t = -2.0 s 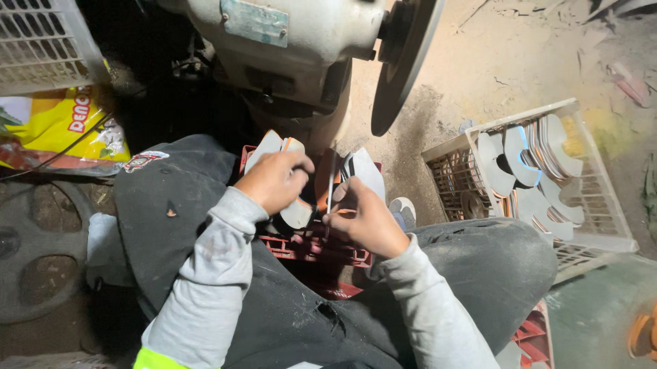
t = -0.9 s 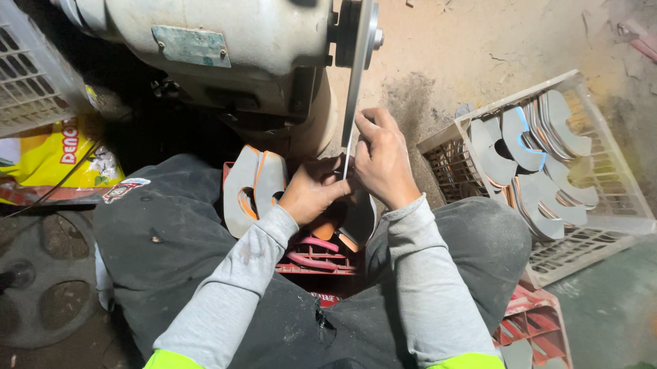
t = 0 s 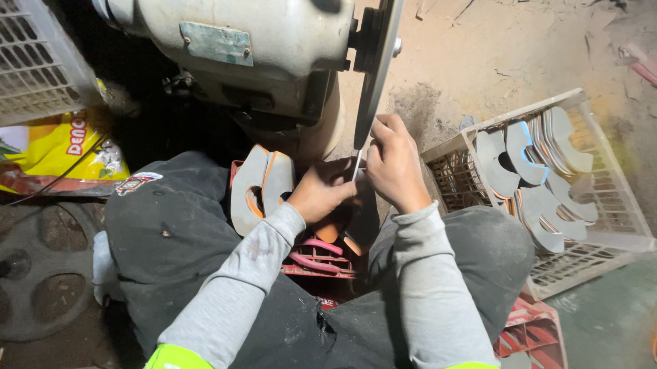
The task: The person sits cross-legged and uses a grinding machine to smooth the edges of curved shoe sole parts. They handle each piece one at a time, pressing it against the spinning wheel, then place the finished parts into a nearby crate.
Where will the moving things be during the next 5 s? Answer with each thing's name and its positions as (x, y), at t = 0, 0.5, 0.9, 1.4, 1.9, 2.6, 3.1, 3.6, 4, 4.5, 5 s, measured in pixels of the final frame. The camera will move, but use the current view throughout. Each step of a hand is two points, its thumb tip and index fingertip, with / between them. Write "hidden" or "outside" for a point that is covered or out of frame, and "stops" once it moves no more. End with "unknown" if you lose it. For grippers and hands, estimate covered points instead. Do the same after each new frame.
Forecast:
white and grey curved sole piece: (358, 162) (358, 168) (367, 152) (355, 155) (368, 159) (356, 161) (370, 190) (373, 174) (358, 157) (350, 174) (353, 163)
left hand: (362, 185)/(363, 171) (354, 209)/(362, 186) (361, 204)/(367, 181) (353, 182)/(353, 178) (349, 215)/(347, 183) (358, 187)/(358, 177) (380, 266)/(356, 235) (362, 217)/(351, 177) (364, 176)/(368, 161) (358, 209)/(360, 185) (357, 190)/(364, 171)
right hand: (378, 142)/(363, 118) (372, 164)/(361, 143) (381, 159)/(369, 141) (365, 144)/(352, 117) (387, 167)/(370, 153) (369, 148)/(354, 117) (379, 219)/(377, 172) (416, 145)/(393, 150) (385, 138)/(367, 115) (379, 164)/(367, 155) (378, 142)/(360, 122)

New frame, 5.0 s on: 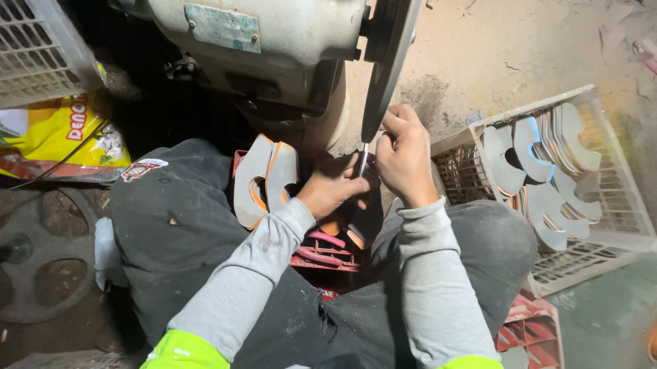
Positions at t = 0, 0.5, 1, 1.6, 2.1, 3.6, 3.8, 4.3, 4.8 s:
white and grey curved sole piece: (364, 158) (365, 158) (359, 164) (361, 166) (376, 174) (386, 152) (378, 152) (373, 156) (388, 175)
left hand: (367, 185)/(375, 167) (368, 207)/(354, 166) (364, 199)/(370, 175) (375, 197)/(375, 172) (355, 195)/(343, 165) (373, 203)/(373, 170) (373, 172)/(379, 159) (367, 182)/(369, 177) (355, 217)/(352, 184)
right hand: (392, 137)/(374, 116) (403, 159)/(386, 146) (389, 151)/(372, 132) (401, 144)/(383, 130) (405, 182)/(402, 179) (400, 155)/(387, 135) (394, 137)/(382, 103) (386, 145)/(372, 115) (403, 181)/(386, 170)

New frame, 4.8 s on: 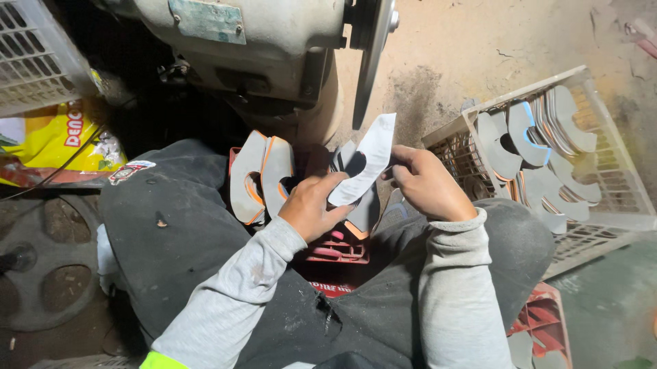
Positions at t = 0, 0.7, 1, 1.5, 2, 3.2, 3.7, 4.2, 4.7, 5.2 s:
white and grey curved sole piece: (374, 161) (285, 202) (274, 166) (269, 171) stops
orange curved sole piece: (323, 209) (323, 209) (323, 209) (323, 209) (323, 209) (328, 214) (372, 190) (361, 133) (355, 145) (369, 141)
left hand: (348, 208)/(343, 175) (317, 153)/(311, 147) (330, 161)/(330, 133) (316, 168)/(320, 137) (320, 163)/(324, 130) (321, 177)/(304, 131) (342, 207)/(339, 168) (361, 180)/(358, 174) (361, 171)/(362, 164) (363, 196)/(360, 175)
right hand: (394, 169)/(377, 158) (381, 179)/(386, 171) (378, 183)/(383, 175) (374, 177)/(385, 167) (374, 175)/(385, 167) (358, 172)/(363, 153) (394, 160)/(400, 140) (378, 131)/(369, 108) (381, 128)/(363, 100) (387, 138)/(376, 122)

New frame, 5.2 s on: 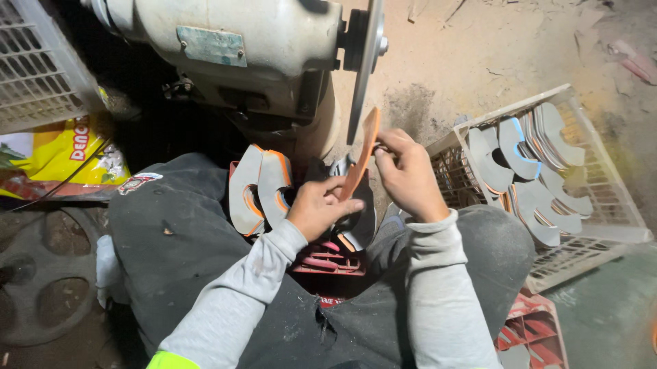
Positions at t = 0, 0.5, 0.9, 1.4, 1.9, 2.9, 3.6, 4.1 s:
orange curved sole piece: (364, 154) (355, 157) (351, 155) (362, 155) (349, 153) (360, 148) (362, 183) (379, 197)
left hand: (360, 206)/(357, 187) (361, 205)/(360, 196) (359, 172)/(354, 169) (363, 204)/(357, 191) (360, 169)/(355, 169) (364, 194)/(359, 190) (365, 235)/(339, 219) (360, 258)/(352, 184)
right hand: (382, 151)/(371, 136) (377, 150)/(362, 127) (372, 132)/(357, 105) (383, 155)/(369, 134) (372, 136)/(358, 103) (382, 156)/(368, 122) (375, 207)/(362, 177) (395, 181)/(388, 172)

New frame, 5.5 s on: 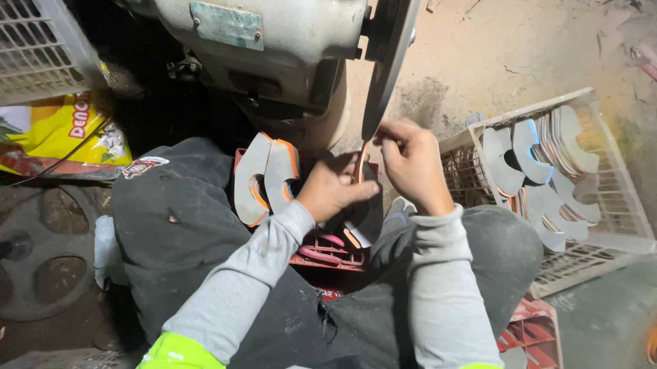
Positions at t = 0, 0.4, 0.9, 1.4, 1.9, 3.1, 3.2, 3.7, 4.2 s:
orange curved sole piece: (362, 162) (363, 155) (361, 165) (378, 157) (360, 163) (365, 158) (365, 161) (375, 144) (363, 155)
left hand: (377, 187)/(376, 153) (371, 176)/(370, 155) (368, 193)/(374, 160) (372, 214)/(358, 165) (374, 192)/(370, 162) (366, 185)/(371, 160) (363, 194)/(369, 163) (368, 187)/(368, 156) (362, 178)/(367, 158)
right hand: (391, 140)/(377, 129) (390, 133)/(375, 116) (388, 144)/(371, 122) (398, 161)/(383, 151) (387, 142)/(372, 128) (394, 141)/(375, 108) (393, 148)/(376, 115) (396, 147)/(380, 122) (387, 142)/(373, 109)

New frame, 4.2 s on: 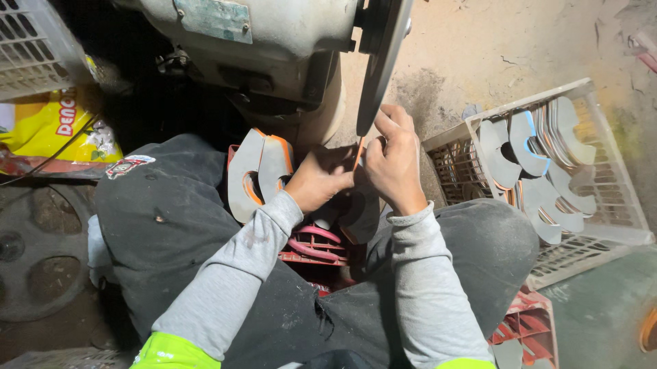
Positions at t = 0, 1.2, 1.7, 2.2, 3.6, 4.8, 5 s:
orange curved sole piece: (358, 154) (359, 159) (380, 157) (360, 166) (393, 181) (363, 157) (362, 158)
left hand: (357, 177)/(362, 157) (361, 184)/(364, 170) (349, 204)/(353, 174) (356, 207)/(366, 179) (374, 230)/(362, 180) (366, 205)/(360, 181) (370, 182)/(374, 173)
right hand: (381, 140)/(367, 107) (381, 143)/(364, 117) (397, 161)/(383, 149) (376, 158)/(367, 129) (412, 190)/(405, 172) (401, 160)/(379, 145) (393, 139)/(376, 122)

